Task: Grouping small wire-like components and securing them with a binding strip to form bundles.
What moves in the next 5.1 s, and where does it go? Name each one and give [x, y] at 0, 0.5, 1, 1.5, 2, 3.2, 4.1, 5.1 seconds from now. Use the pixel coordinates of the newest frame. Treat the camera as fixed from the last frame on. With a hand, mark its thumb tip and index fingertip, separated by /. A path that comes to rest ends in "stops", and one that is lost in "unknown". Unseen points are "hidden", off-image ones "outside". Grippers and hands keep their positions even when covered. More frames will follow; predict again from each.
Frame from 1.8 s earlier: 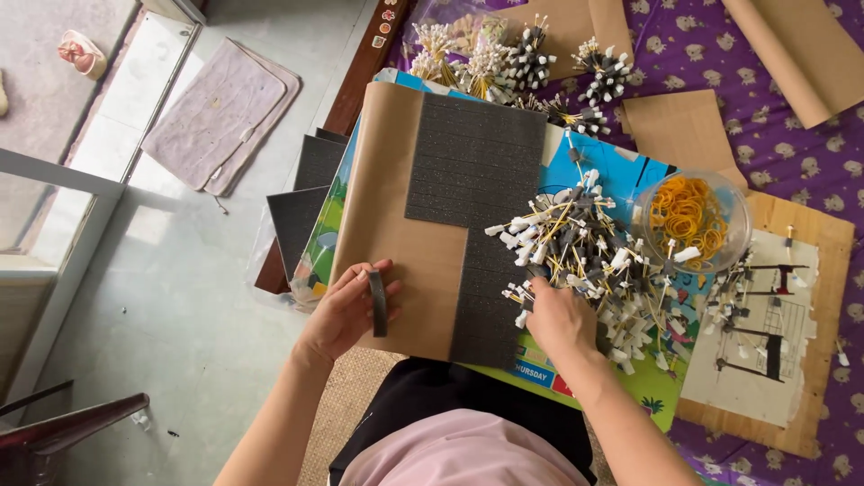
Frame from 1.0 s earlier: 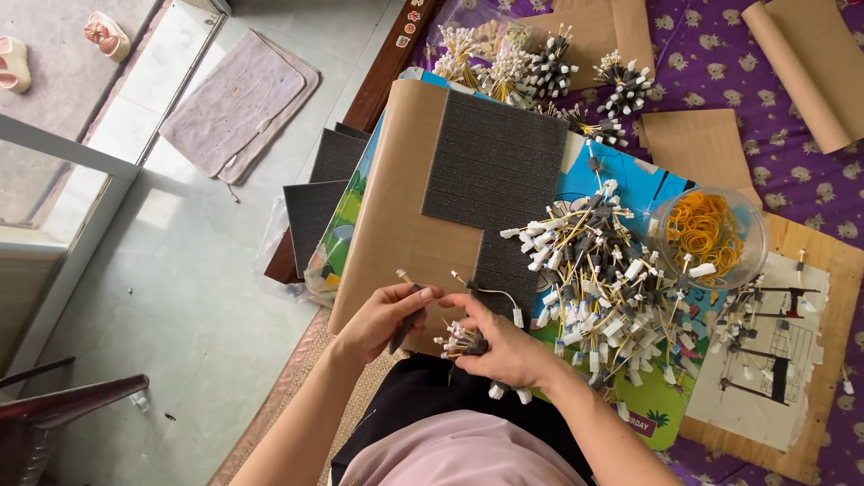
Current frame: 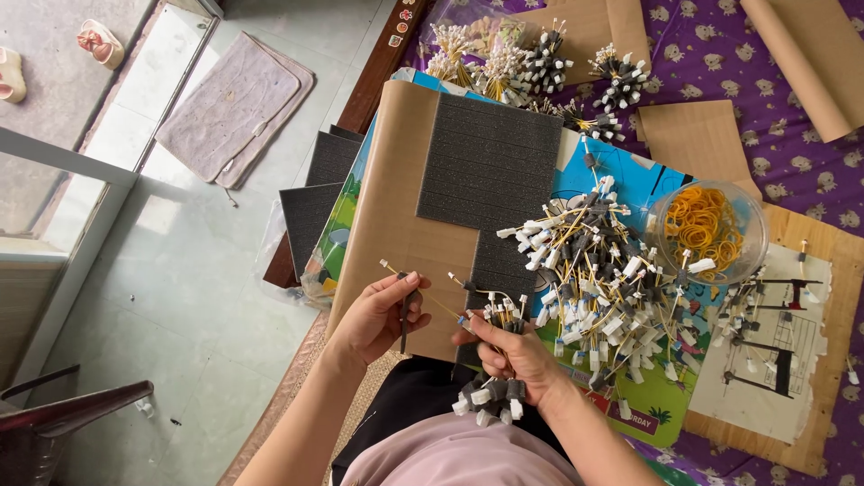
bundle of foam-wrapped wires: [497, 362] [499, 351] [502, 352] [502, 352] [516, 353] [540, 355] [538, 366] [563, 358]
dark foam strip: [402, 313] [452, 314] [458, 312] [459, 312] [468, 311] [492, 322] [492, 323] hidden
yellow wire with white connectors: [427, 293] [447, 277] [446, 279] [443, 277] [439, 268] [453, 284] [439, 331] hidden
left hand: [416, 277]/[427, 286] [460, 315]/[442, 270] [464, 315]/[448, 281] [463, 315]/[443, 299] [465, 335]/[457, 343] [488, 345]/[501, 313] [498, 340]/[495, 311] [469, 296]/[467, 291]
right hand: [472, 323]/[473, 326] [478, 320]/[474, 316] [479, 320]/[471, 311] [477, 318]/[471, 311] [502, 311]/[490, 296] [525, 315]/[520, 311] [517, 316]/[505, 322] [535, 317]/[537, 312]

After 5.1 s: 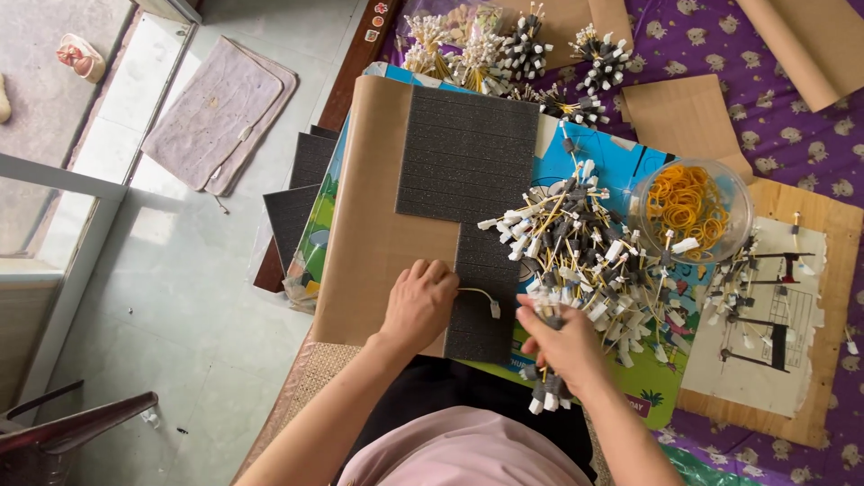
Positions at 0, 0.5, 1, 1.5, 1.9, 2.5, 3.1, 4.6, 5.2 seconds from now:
bundle of foam-wrapped wires: [547, 351] [535, 363] [482, 357] [466, 354] [470, 356] [539, 357] [540, 352] [554, 399] [542, 390]
yellow wire with white connectors: [473, 290] [470, 306] [431, 301] [410, 315] [430, 344] [466, 271] [482, 262] [434, 368] [442, 376]
dark foam strip: hidden hidden hidden [465, 246] [540, 292] [464, 358] [474, 348] [461, 361] [465, 351]
left hand: [453, 293]/[450, 289] [459, 309]/[457, 305] [493, 257]/[462, 231] [471, 260]/[464, 236] [505, 288]/[491, 277] [487, 311]/[489, 253] [493, 310]/[487, 258] [458, 313]/[468, 291] [449, 336]/[455, 311]
right hand: [517, 311]/[520, 306] [503, 316]/[492, 324] [472, 349]/[471, 353] [448, 359]/[454, 348] [443, 352]/[448, 334] [505, 317]/[501, 306] [510, 315]/[522, 302] [509, 383]/[506, 381] [492, 373]/[498, 368]

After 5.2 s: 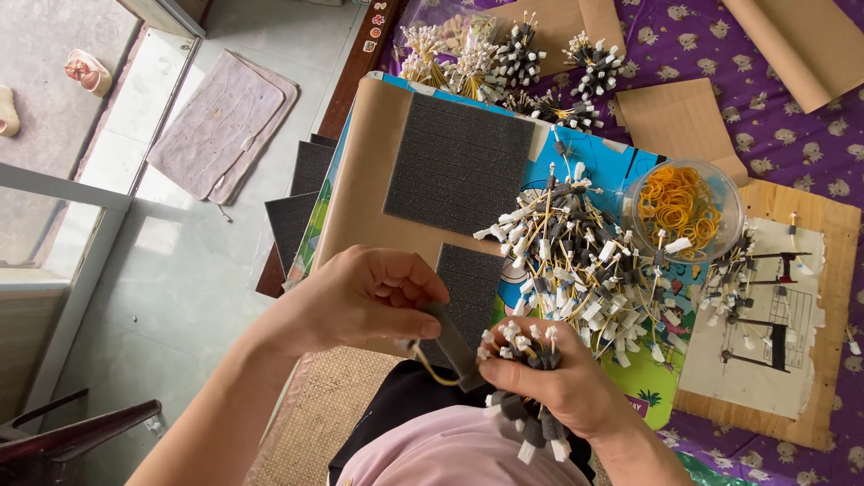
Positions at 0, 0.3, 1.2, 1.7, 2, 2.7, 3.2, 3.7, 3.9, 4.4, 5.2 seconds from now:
bundle of foam-wrapped wires: [529, 383] [531, 362] [523, 356] [530, 350] [523, 360] [500, 356] [531, 380] [676, 347] [673, 356] [568, 373] [568, 376]
yellow wire with white connectors: [429, 369] [453, 305] [430, 272] [409, 290] [489, 342] hidden hidden hidden hidden hidden hidden
dark foam strip: [454, 346] [469, 333] [463, 312] [451, 342] [495, 405] hidden hidden hidden hidden hidden hidden
dark foam strip: hidden hidden hidden hidden hidden [494, 269] [356, 242] [422, 289] [427, 300] [481, 320] [517, 322]
yellow wire with white connectors: hidden hidden hidden hidden hidden hidden hidden [657, 282] [642, 301] [505, 284] [524, 293]
left hand: [436, 331]/[443, 307] [462, 343]/[456, 339] [461, 345]/[466, 279] [461, 339]/[455, 336] [496, 369]/[459, 396] [505, 281]/[495, 260] [357, 228]/[351, 209] [437, 277]/[440, 233] [444, 290]/[450, 254] [512, 284]/[528, 301] [525, 329]/[509, 308]
right hand: [481, 368]/[487, 363] [491, 326]/[509, 342] [487, 326]/[491, 324] [497, 321]/[508, 297] [515, 297]/[485, 285] [506, 356]/[486, 350] [505, 355]/[501, 348] [654, 328]/[659, 322] [643, 332]/[662, 334] [533, 346]/[526, 313] [538, 334]/[533, 319]

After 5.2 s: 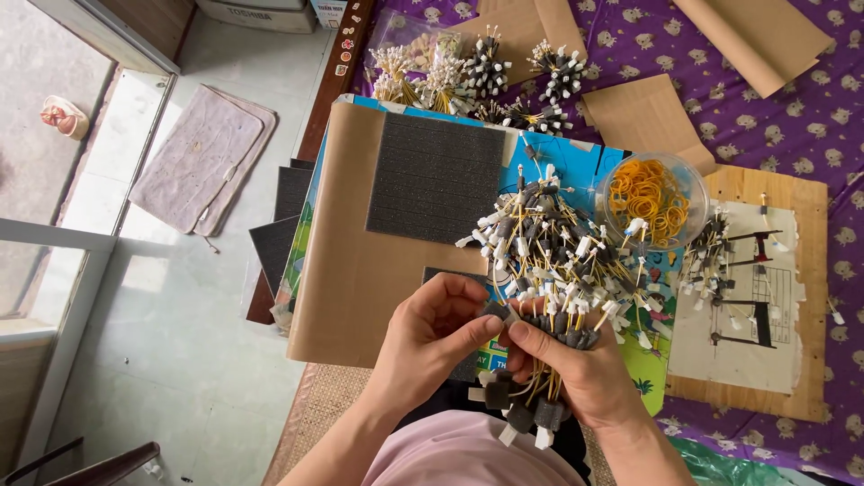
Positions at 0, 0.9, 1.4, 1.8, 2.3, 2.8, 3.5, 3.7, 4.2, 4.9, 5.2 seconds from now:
bundle of foam-wrapped wires: [547, 367] [555, 392] [553, 391] [557, 358] [555, 366] [546, 374] [540, 369] [537, 372] [490, 368] [502, 348] [505, 321]
dark foam strip: [491, 319] [493, 328] [490, 335] [500, 332] [501, 301] [489, 332] [486, 402] hidden hidden hidden hidden
yellow wire with white connectors: [497, 290] [461, 310] [467, 351] [471, 341] [451, 282] [429, 299] [490, 352] hidden hidden hidden hidden
left hand: [498, 324]/[483, 306] [478, 294]/[495, 283] [476, 338]/[502, 293] [503, 366]/[506, 354] [485, 342]/[500, 302] [481, 356]/[482, 292] [512, 400]/[489, 407] [513, 390]/[477, 402] [481, 296]/[485, 270] [455, 274]/[458, 261] [472, 302]/[475, 285]
right hand: [515, 328]/[509, 315] [535, 362]/[526, 352] [513, 365]/[525, 360] [526, 322]/[532, 320] [531, 331]/[530, 324] [518, 334]/[514, 320] [524, 311]/[493, 291] [525, 324]/[499, 299] [493, 377]/[478, 370] [484, 329]/[485, 328] [491, 305]/[493, 301]

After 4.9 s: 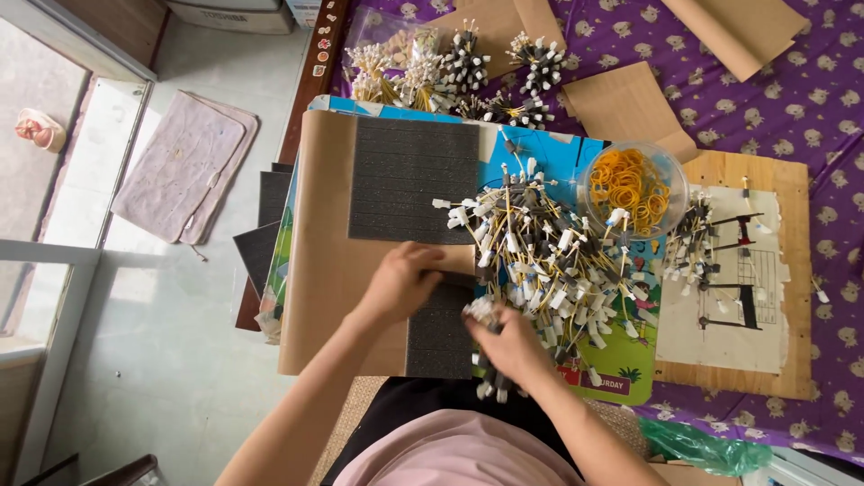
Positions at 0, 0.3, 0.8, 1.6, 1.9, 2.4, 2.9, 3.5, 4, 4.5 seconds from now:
bundle of foam-wrapped wires: [489, 346] [491, 318] [492, 312] [486, 314] [481, 315] [483, 313] [450, 245] [461, 268] [522, 350] [512, 357]
dark foam strip: hidden hidden [446, 281] [418, 282] [423, 283] [355, 243] [379, 286] [389, 316] [461, 311] [454, 314]
yellow wire with white connectors: hidden hidden hidden hidden hidden hidden hidden [432, 254] [411, 264] [411, 270]
left hand: [439, 273]/[442, 260] [458, 301]/[461, 283] [447, 288]/[456, 268] [430, 295]/[427, 283] [440, 289]/[437, 276] [347, 235]/[339, 231] [389, 268]/[385, 247] [392, 290]/[396, 275] [464, 321]/[461, 288] [457, 327]/[436, 302]
right hand: [470, 328]/[472, 326] [476, 303]/[479, 299] [471, 284]/[474, 283] [466, 302]/[464, 284] [445, 293]/[454, 285] [463, 302]/[465, 299] [435, 242]/[445, 237] [432, 261]/[434, 252] [489, 324]/[494, 306] [477, 324]/[489, 316]

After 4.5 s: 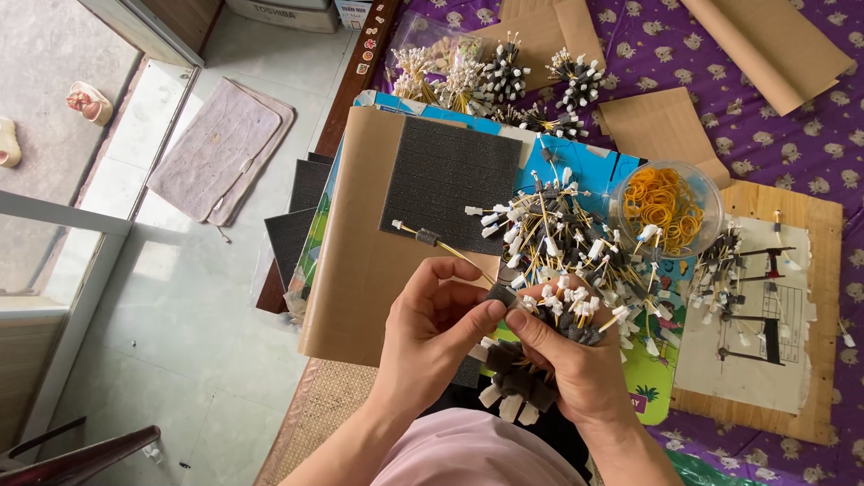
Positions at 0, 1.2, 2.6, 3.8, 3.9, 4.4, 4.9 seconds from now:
bundle of foam-wrapped wires: [545, 348] [558, 371] [553, 360] [552, 375] [542, 382] [481, 367] [505, 374]
dark foam strip: [497, 298] [491, 312] [505, 294] [509, 407] hidden hidden hidden
yellow wire with white connectors: [456, 254] [429, 324] [449, 282] [501, 349] hidden hidden hidden
dark foam strip: hidden hidden hidden hidden hidden [445, 293] [485, 274]
left hand: [500, 310]/[480, 285] [489, 296]/[504, 273] [502, 339]/[510, 267] [516, 405]/[490, 403] [519, 411]/[489, 405] [444, 308]/[437, 293] [490, 283]/[478, 268]
right hand: [514, 313]/[526, 307] [523, 334]/[513, 326] [526, 324]/[536, 316] [530, 315]/[497, 295] [522, 330]/[499, 312] [475, 379]/[455, 362] [476, 380]/[479, 377]

